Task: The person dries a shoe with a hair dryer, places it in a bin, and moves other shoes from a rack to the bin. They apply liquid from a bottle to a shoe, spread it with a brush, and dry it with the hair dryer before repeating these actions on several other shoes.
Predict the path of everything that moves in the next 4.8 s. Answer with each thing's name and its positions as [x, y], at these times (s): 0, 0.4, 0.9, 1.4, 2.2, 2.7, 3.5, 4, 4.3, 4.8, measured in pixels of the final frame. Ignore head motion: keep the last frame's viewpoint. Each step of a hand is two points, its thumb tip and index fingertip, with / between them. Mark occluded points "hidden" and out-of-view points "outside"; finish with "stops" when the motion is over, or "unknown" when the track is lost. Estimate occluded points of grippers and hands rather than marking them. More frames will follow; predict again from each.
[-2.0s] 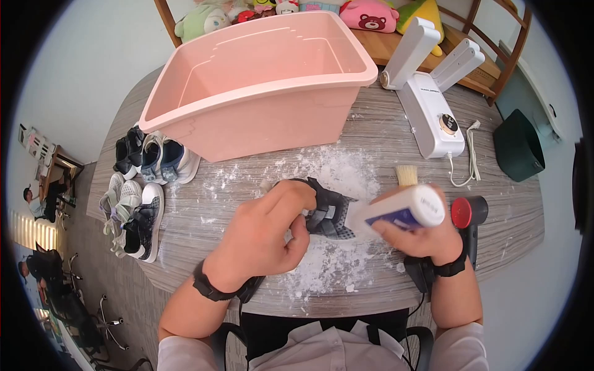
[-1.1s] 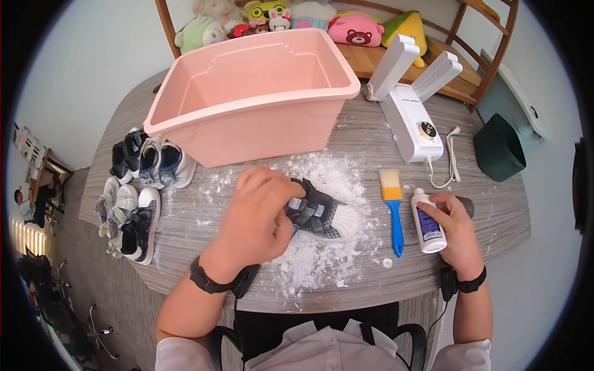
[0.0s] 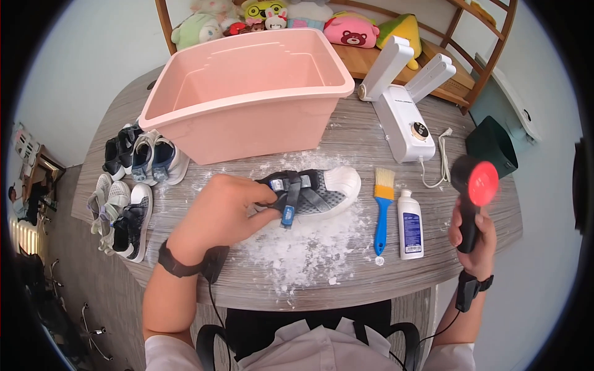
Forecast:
black and red hair dryer: [471, 193] [362, 164] [334, 194] [334, 191] [346, 183] [357, 186] [343, 215] [348, 214] [360, 201] [370, 180]
black strap sneaker with white toe: [304, 194] [284, 191] [282, 195] [289, 195] [294, 197] [295, 198] [296, 192] [297, 195] stops
left hand: [273, 215]/[267, 205] [263, 217]/[258, 211] [265, 225]/[261, 220] [280, 212]/[270, 194] [277, 217]/[286, 209] [275, 215]/[284, 210] [279, 208]/[289, 197] [267, 226]/[265, 216] [274, 214]/[261, 210] [267, 208]/[255, 205]
right hand: [481, 207]/[457, 199] [384, 180]/[350, 184] [346, 207]/[339, 220] [345, 201]/[338, 211] [355, 196]/[350, 209] [369, 197]/[365, 209] [363, 228]/[364, 218] [366, 228]/[363, 218] [376, 218]/[371, 218] [390, 182]/[374, 199]

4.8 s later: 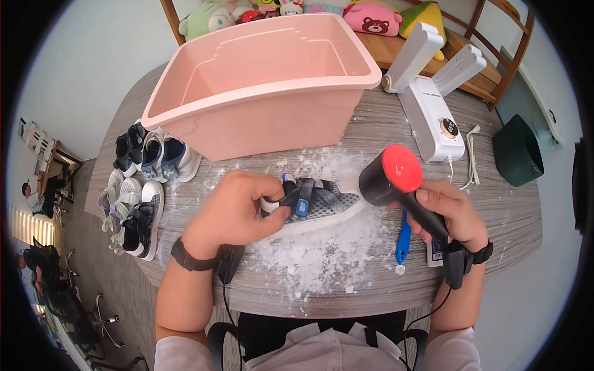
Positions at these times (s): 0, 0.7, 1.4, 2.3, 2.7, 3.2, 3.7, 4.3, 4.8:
black and red hair dryer: [397, 185] [396, 193] [366, 219] [364, 212] [362, 216] [376, 206] [382, 224] [383, 218] [382, 225]
black strap sneaker with white toe: [312, 201] [318, 198] [324, 197] [335, 182] [334, 179] [332, 184] [321, 188] [313, 182] [313, 183]
left hand: [282, 212]/[268, 209] [285, 212]/[273, 206] [299, 216]/[284, 214] [302, 227]/[308, 208] [304, 228]/[312, 206] [300, 228]/[309, 209] [296, 234]/[308, 215] [301, 228]/[318, 189] [309, 232]/[324, 207]
right hand: [419, 188]/[399, 204] [416, 200]/[399, 215] [385, 239]/[383, 228] [382, 237]/[377, 227] [381, 235]/[374, 224] [393, 232]/[391, 222] [401, 240]/[389, 235] [405, 244]/[386, 220] [404, 244]/[393, 226]

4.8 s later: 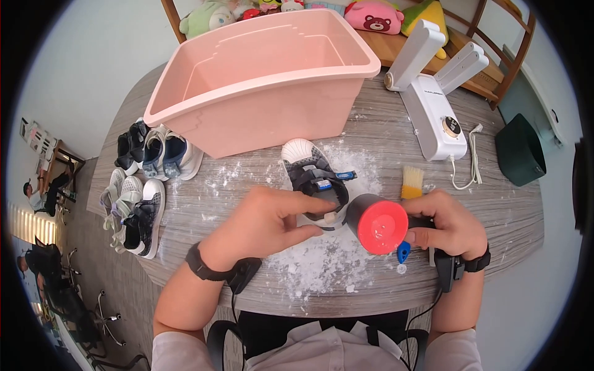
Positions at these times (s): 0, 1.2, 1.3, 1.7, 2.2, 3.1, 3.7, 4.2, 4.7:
black and red hair dryer: [383, 224] [375, 204] [375, 205] [374, 210] [376, 205] [375, 213] [366, 235] [364, 233] [359, 237]
black strap sneaker with white toe: [314, 181] [301, 189] [303, 190] [302, 189] [306, 220] [307, 223] [316, 222] [314, 227] [309, 236]
left hand: [310, 230]/[325, 205] [271, 204]/[293, 197] [269, 204]/[292, 197] [280, 213]/[299, 197] [311, 222]/[309, 206] [311, 221]/[310, 209] [301, 228]/[307, 212] [308, 226]/[295, 218] [306, 224]/[308, 216]
right hand: [406, 243]/[394, 225] [396, 222]/[396, 213] [395, 225]/[398, 219] [392, 223]/[399, 226] [395, 224]/[386, 218] [396, 230]/[384, 222] [390, 247]/[378, 240] [387, 248]/[377, 241] [381, 248]/[372, 238]

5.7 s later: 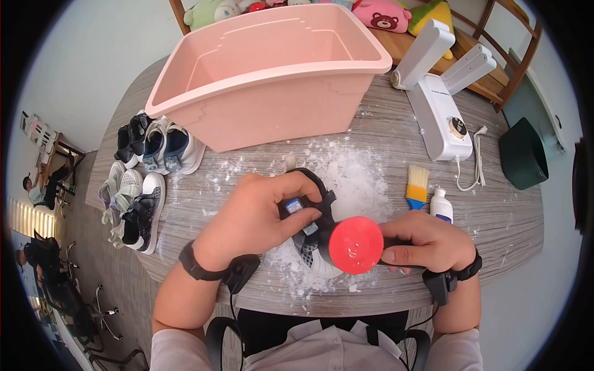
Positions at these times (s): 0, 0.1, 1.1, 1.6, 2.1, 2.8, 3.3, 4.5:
black and red hair dryer: [357, 244] [366, 231] [364, 218] [355, 238] [370, 246] [370, 256] [441, 238] [476, 227]
black strap sneaker with white toe: [311, 224] [310, 222] [311, 205] [314, 207] [319, 208] [320, 204] [319, 205] [193, 224]
left hand: [309, 215]/[310, 200] [308, 214]/[308, 199] [312, 201]/[311, 193] [316, 198]/[314, 187] [318, 197]/[314, 187] [316, 197]/[314, 187] [313, 197]/[313, 187] [189, 262]/[176, 224]
right hand: [383, 253]/[376, 254] [387, 249]/[381, 251] [384, 240]/[379, 244] [379, 253]/[372, 250] [398, 257]/[388, 249] [394, 275]/[388, 256] [443, 270]/[442, 242] [491, 247]/[495, 224]

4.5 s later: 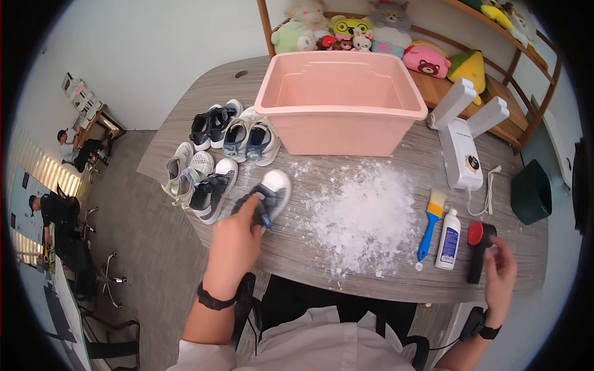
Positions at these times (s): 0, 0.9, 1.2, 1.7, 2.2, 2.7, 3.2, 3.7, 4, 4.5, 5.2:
black strap sneaker with white toe: [263, 204] [242, 199] stops
black strap sneaker with white toe: [213, 192] [212, 188] [189, 181] [377, 186] [379, 182] [376, 184] [382, 188] [380, 188] [379, 188] [381, 190] [377, 196]
blue-handled paintbrush: [432, 219] [431, 217] [423, 210] [431, 198] [417, 210] [407, 224] [403, 221] [411, 208] [413, 213] [406, 218] [431, 202]
left hand: [259, 230]/[257, 198] [207, 218]/[206, 207] [189, 224]/[183, 217] [357, 207]/[358, 194] [356, 214]/[367, 190] [357, 218]/[366, 192] [352, 220]/[367, 192] [354, 218]/[366, 190] stops
right hand: [487, 255]/[491, 238] [418, 235]/[432, 200] [427, 227]/[418, 213] [436, 179]/[429, 184] [426, 200]/[421, 194] [415, 211]/[408, 212] [412, 205]/[406, 207] [424, 197]/[416, 201] [421, 201]/[415, 206] [413, 203]/[407, 209] [442, 183]/[433, 192]

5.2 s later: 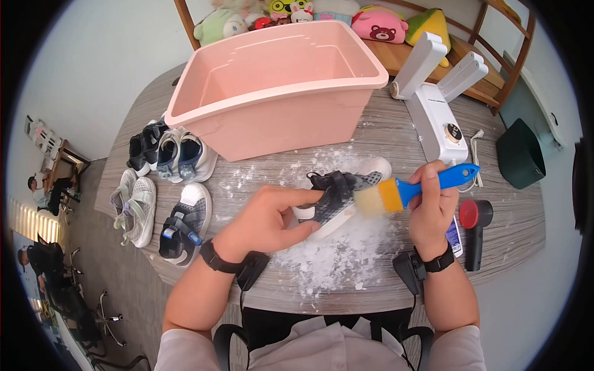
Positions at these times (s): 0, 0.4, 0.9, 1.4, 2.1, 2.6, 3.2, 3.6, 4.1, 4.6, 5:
black strap sneaker with white toe: [340, 195] [339, 193] [340, 194] [335, 198] [341, 194] [336, 202] [333, 211] [335, 210] [335, 211] [335, 215] [330, 204]
blue-handled paintbrush: [410, 190] [406, 207] [398, 211] [412, 185] [417, 190] [405, 182] [396, 205] [396, 197] [410, 193] [400, 206] [384, 224]
left hand: [311, 227]/[322, 198] [314, 224]/[320, 197] [314, 225]/[319, 204] [310, 222]/[315, 216] [307, 215]/[319, 212] [324, 222]/[316, 200] [317, 215]/[312, 215] [321, 224]/[322, 216] [326, 234]/[319, 222] [324, 233]/[312, 222] [319, 224]/[316, 214]
right hand: [423, 168]/[412, 181] [413, 189]/[404, 199] [400, 194]/[395, 201] [416, 165]/[409, 179] [420, 170]/[414, 182] [411, 164]/[402, 176] [401, 176]/[396, 193] [396, 173]/[392, 188] [415, 162]/[409, 180] [400, 180]/[397, 198] [384, 199]/[383, 218]

